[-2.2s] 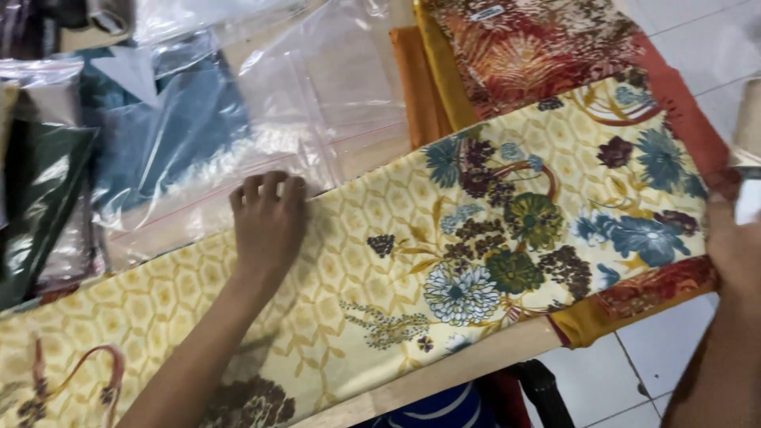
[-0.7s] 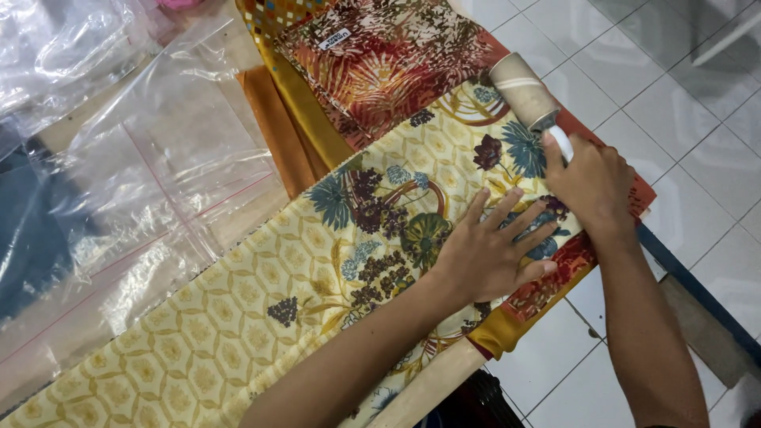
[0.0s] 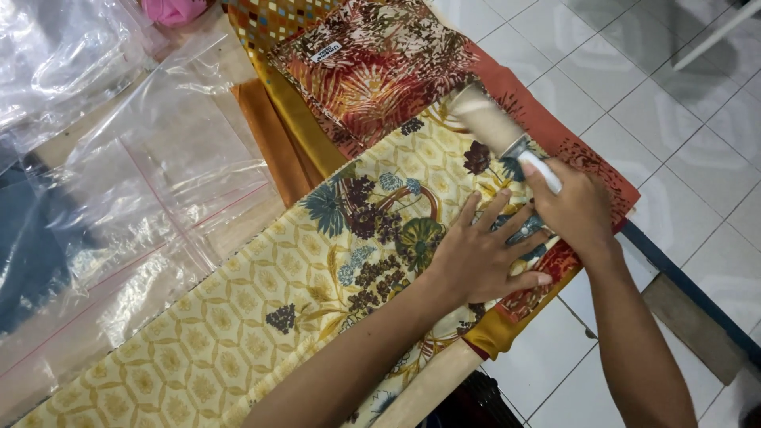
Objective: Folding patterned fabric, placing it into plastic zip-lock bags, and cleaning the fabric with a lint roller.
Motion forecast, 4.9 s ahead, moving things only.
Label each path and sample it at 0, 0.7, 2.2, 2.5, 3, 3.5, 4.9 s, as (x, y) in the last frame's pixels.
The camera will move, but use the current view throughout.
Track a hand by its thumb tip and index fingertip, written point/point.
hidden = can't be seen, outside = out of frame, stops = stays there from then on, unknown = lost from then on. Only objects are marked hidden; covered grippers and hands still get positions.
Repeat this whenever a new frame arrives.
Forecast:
lint roller with white handle: (503, 134) (512, 155) (489, 131) (518, 107) (507, 115) (498, 119) (487, 135)
left hand: (545, 281)/(547, 230) (543, 289)/(538, 237) (469, 183)/(433, 141) stops
right hand: (528, 171)/(536, 179) (543, 191)/(546, 190) (531, 161)/(534, 150) (540, 143)/(548, 136) (533, 151)/(541, 143) (531, 152)/(539, 143) (526, 163)/(535, 150)

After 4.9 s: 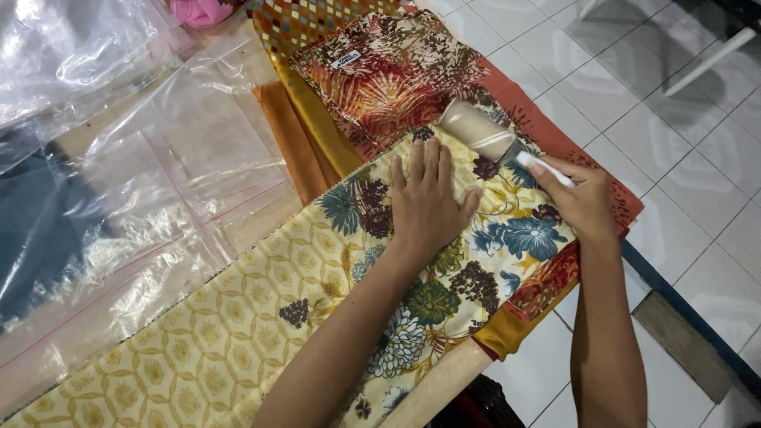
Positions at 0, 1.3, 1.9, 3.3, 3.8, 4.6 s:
lint roller with white handle: (496, 143) (491, 145) (509, 129) (518, 124) (501, 141) (495, 146)
left hand: (477, 190)/(443, 149) (478, 189)/(442, 150) (476, 188)/(442, 147) (476, 189)/(441, 147) (475, 189)/(440, 148) (485, 192)/(475, 188)
right hand: (533, 171)/(542, 159) (532, 172)/(537, 161) (550, 159)/(550, 152) (554, 159)/(551, 153) (542, 171)/(541, 161) (539, 174)/(539, 163)

